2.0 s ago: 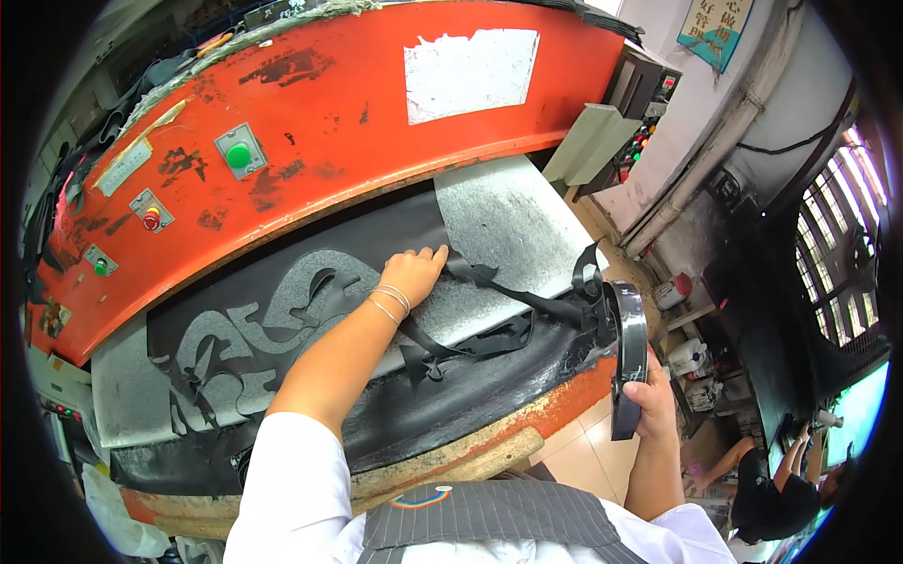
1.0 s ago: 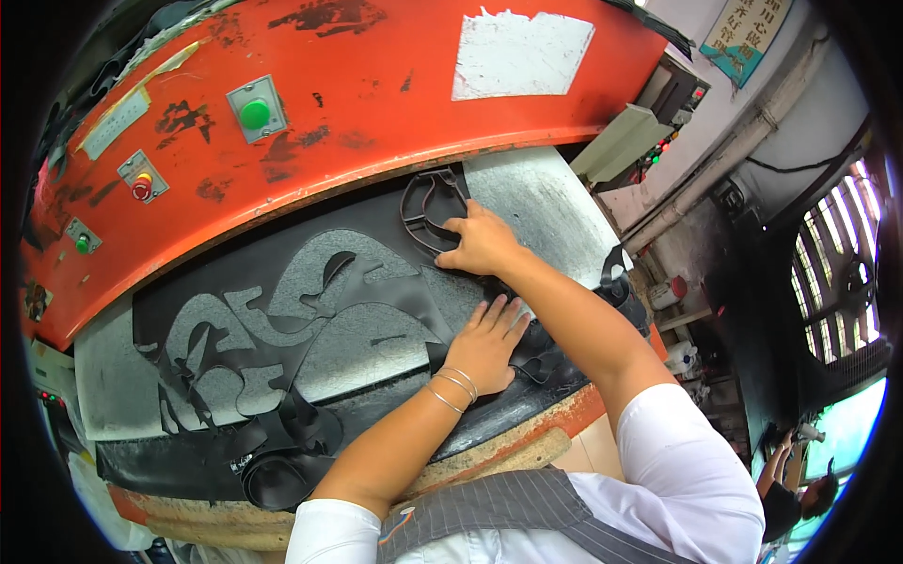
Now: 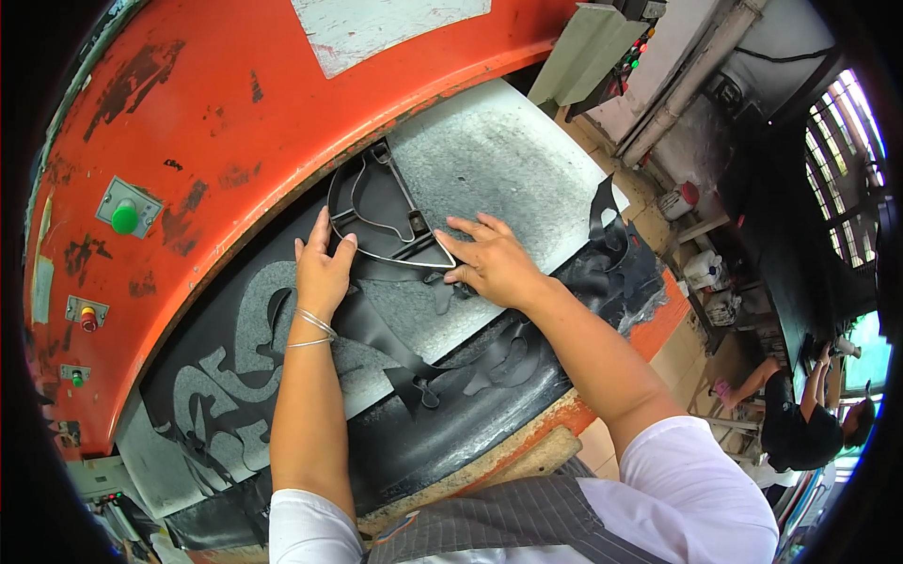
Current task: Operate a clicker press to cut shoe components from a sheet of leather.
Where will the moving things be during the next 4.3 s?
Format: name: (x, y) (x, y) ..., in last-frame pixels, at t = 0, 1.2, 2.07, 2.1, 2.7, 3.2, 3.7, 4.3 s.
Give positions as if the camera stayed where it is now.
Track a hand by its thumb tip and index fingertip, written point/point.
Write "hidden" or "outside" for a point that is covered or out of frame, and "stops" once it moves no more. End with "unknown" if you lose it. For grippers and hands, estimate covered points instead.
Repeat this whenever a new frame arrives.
large curved steel cutting die: (384, 214) hidden (382, 250) (382, 250) (380, 220) (562, 321) (554, 441) (518, 449)
black leather sheet: (261, 317) (261, 317) (261, 317) (261, 317) (277, 336) (289, 325) stops
stack of cut black leather pieces: (271, 535) (271, 535) (271, 535) (271, 535) (271, 535) (271, 535) outside outside
sliding press table with cutting board: (388, 367) (388, 367) (352, 364) (352, 363) (357, 398) stops
left hand: (351, 237)/(325, 208) (117, 449)/(98, 447) (391, 531)/(381, 520) (392, 533)/(383, 522) (419, 347)/(390, 311) (572, 413)/(540, 346) (342, 541)/(324, 533) (284, 549)/(265, 545)
right hand: (449, 278)/(439, 236) (153, 360)/(152, 346) (431, 505)/(423, 482) (427, 495)/(420, 466) (395, 285)/(405, 269) (605, 394)/(582, 364) (627, 505)/(640, 480) (578, 521)/(576, 505)

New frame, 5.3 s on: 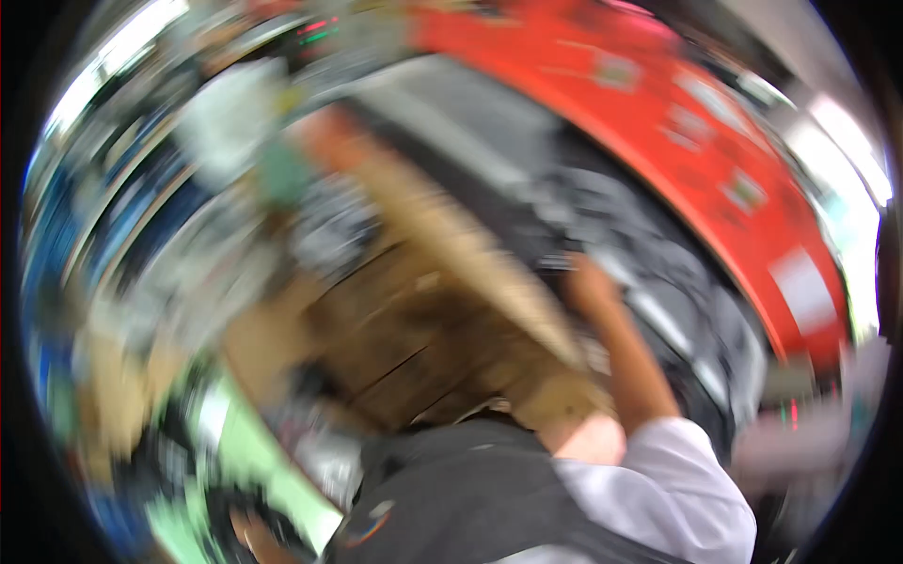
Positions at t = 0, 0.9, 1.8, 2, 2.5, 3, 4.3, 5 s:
small steel cutting die: hidden (724, 311) (723, 300) (729, 302) hidden hidden (742, 293) hidden
sliding press table with cutting board: (543, 226) (543, 226) (543, 226) (543, 226) (543, 226) (630, 271) (592, 295) (592, 295)
left hand: (242, 460)/(238, 452) (584, 237)/(587, 230) (588, 241)/(592, 237) (600, 178)/(599, 177) (629, 86)/(616, 95) (585, 265)/(585, 265) (600, 235)/(588, 239) (622, 177)/(607, 175)
right hand: (581, 273)/(581, 269) (716, 322)/(731, 307) (713, 308)/(731, 302) (720, 307)/(747, 301) (739, 240)/(744, 255) (593, 324)/(613, 314) (726, 307)/(743, 302) (717, 259)/(721, 266)

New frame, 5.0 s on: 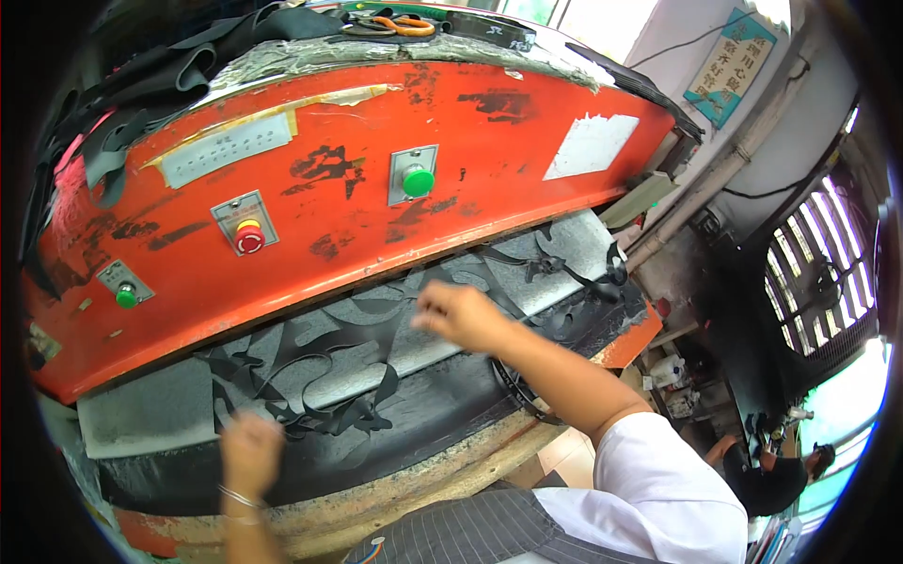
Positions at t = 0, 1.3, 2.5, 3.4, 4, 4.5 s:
small steel cutting die: hidden (544, 211) (574, 223) (549, 207) (554, 215) (585, 199)
left hand: (271, 427)/(267, 441) (375, 511)/(377, 521) (416, 503)/(411, 500) (472, 507)/(466, 507) (467, 509)/(456, 508) (446, 503)/(435, 501)
right hand: (413, 314)/(425, 302) (530, 224)/(540, 215) (435, 261)/(442, 260) (544, 203)/(555, 210) (550, 216)/(555, 221) (555, 64)/(559, 68)

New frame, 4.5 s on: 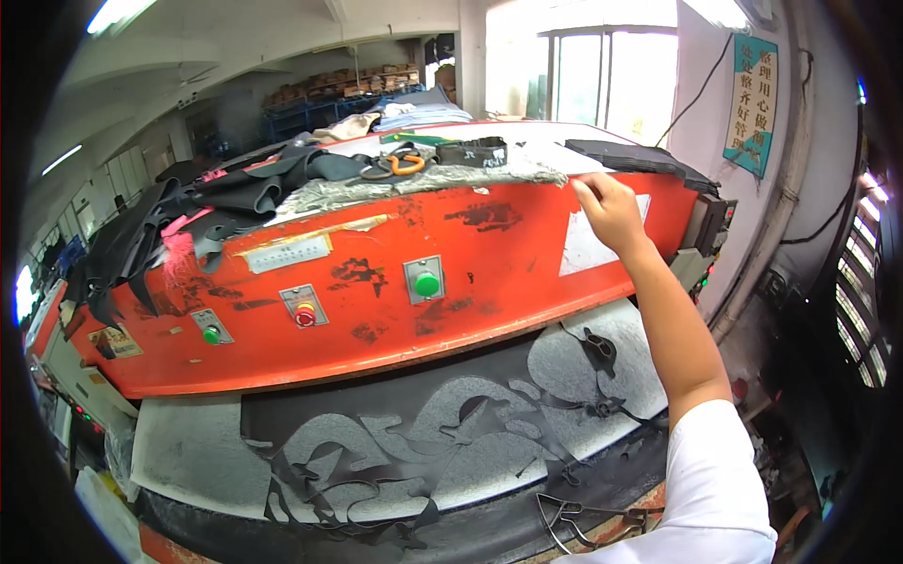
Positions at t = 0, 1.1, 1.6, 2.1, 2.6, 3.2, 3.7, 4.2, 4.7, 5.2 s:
small steel cutting die: (598, 345) (598, 345) (598, 345) (598, 345) (598, 345) (598, 345) (598, 345) (625, 320) (451, 535) (459, 531)
green and yellow hammer: (416, 140) (441, 139) (567, 71) (611, 356) (632, 358) (604, 224) (525, 131) (525, 131) (525, 131) hidden
black leather sheet: (402, 416) (402, 416) (402, 416) (402, 416) (402, 416) (402, 416) (402, 416) (402, 416) (402, 416) (382, 407)
left hand: outside (432, 528)/(437, 525) (435, 540)/(438, 540) (436, 555)/(431, 558) (433, 554)/(428, 559) outside (436, 553)/(426, 560) (428, 554)/(423, 560) (342, 483)/(323, 467) (244, 397)/(251, 408)
right hand: (572, 192)/(578, 195) (480, 145)/(481, 143) (549, 80)/(568, 78) (620, 402)/(633, 397) (631, 393)/(632, 401) (616, 266)/(612, 275) (560, 229)/(568, 224) (613, 316)/(614, 329) (471, 546)/(450, 528) (521, 351)/(547, 346)

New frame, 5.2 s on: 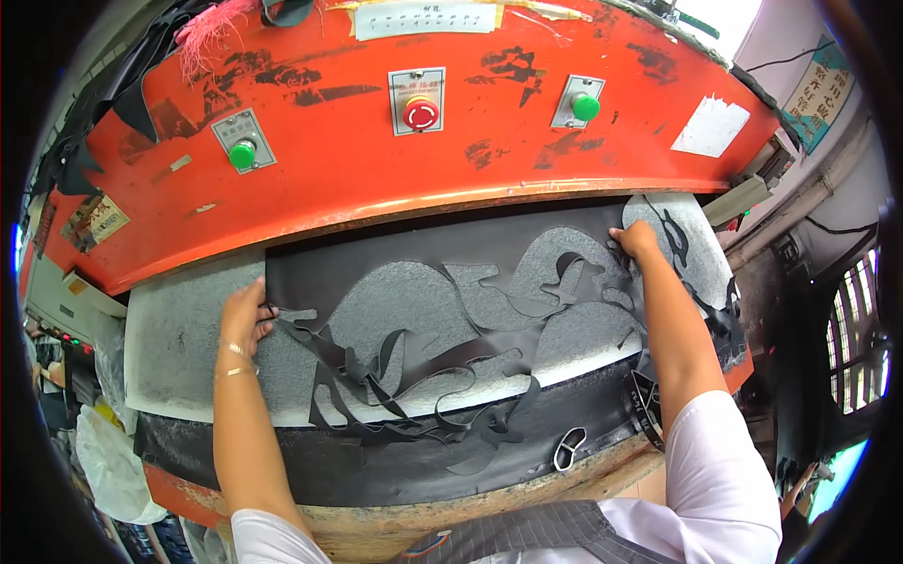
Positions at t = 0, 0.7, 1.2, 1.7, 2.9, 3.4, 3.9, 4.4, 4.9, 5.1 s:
large curved steel cutting die: (646, 406) (646, 406) (646, 406) (665, 405) (353, 355) (329, 352) (344, 347) (318, 368) stops
black leather sheet: (451, 282) (464, 293) (494, 291) (469, 310) stops
left hand: (259, 282)/(266, 295) (282, 344)/(268, 365) (283, 367)/(261, 357) (513, 488)/(495, 440) (373, 489)/(366, 448) (281, 358)/(265, 321) (282, 341)/(262, 300) (258, 354)/(245, 325) (229, 397)/(226, 408) (322, 505)/(314, 506)
right hand: (609, 233)/(631, 234) (632, 274)/(646, 281) (675, 338)/(685, 333) (643, 467)/(657, 425) (365, 419)/(378, 384) (382, 388)/(390, 325) (404, 375)/(420, 338) (527, 294)/(567, 242) (712, 225)/(745, 209) (495, 477)/(505, 438)

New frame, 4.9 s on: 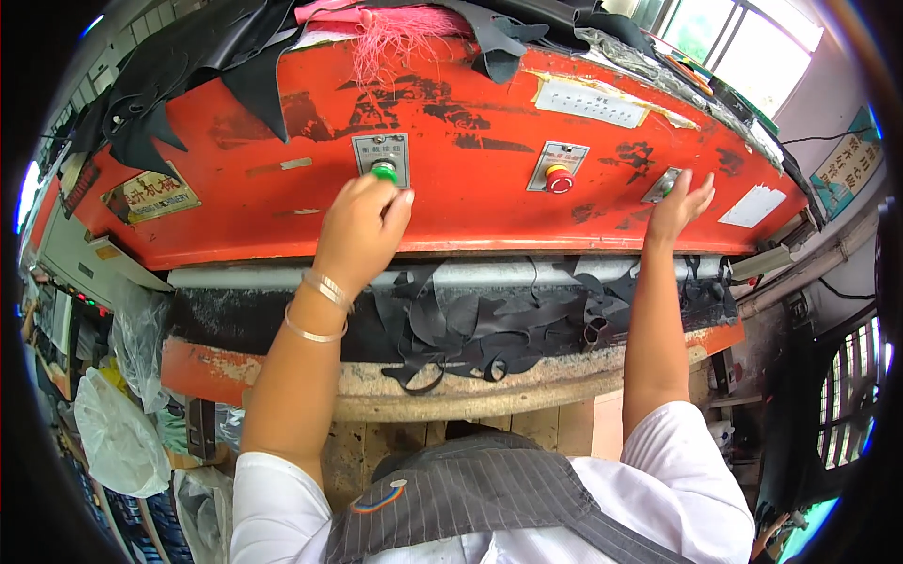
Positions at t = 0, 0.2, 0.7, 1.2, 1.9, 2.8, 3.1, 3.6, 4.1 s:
large curved steel cutting die: (422, 244) (422, 244) (422, 244) (438, 265) (478, 239) (475, 235) (476, 237) hidden hidden
black leather sheet: (501, 299) (501, 299) (501, 299) (500, 238) (504, 229) stops
sliding press table with cutting board: (459, 310) (459, 310) (447, 308) (463, 327) (463, 327) (463, 327) (463, 327) (463, 327) (477, 331)
left hand: (403, 203)/(387, 218) (405, 344)/(392, 353) (410, 396)/(398, 401) (429, 331)/(429, 301) (407, 266)/(402, 244) (397, 256)/(395, 250) (399, 259)/(394, 254) (404, 185)/(392, 194) (431, 424)/(424, 421)
right hand: (677, 175)/(704, 175) (541, 339)/(552, 302) (487, 415)/(485, 390) (399, 270)/(399, 267) (512, 222)/(516, 222) (531, 278)/(533, 247) (531, 282)/(534, 251) (682, 173)/(706, 171) (482, 442)/(478, 404)

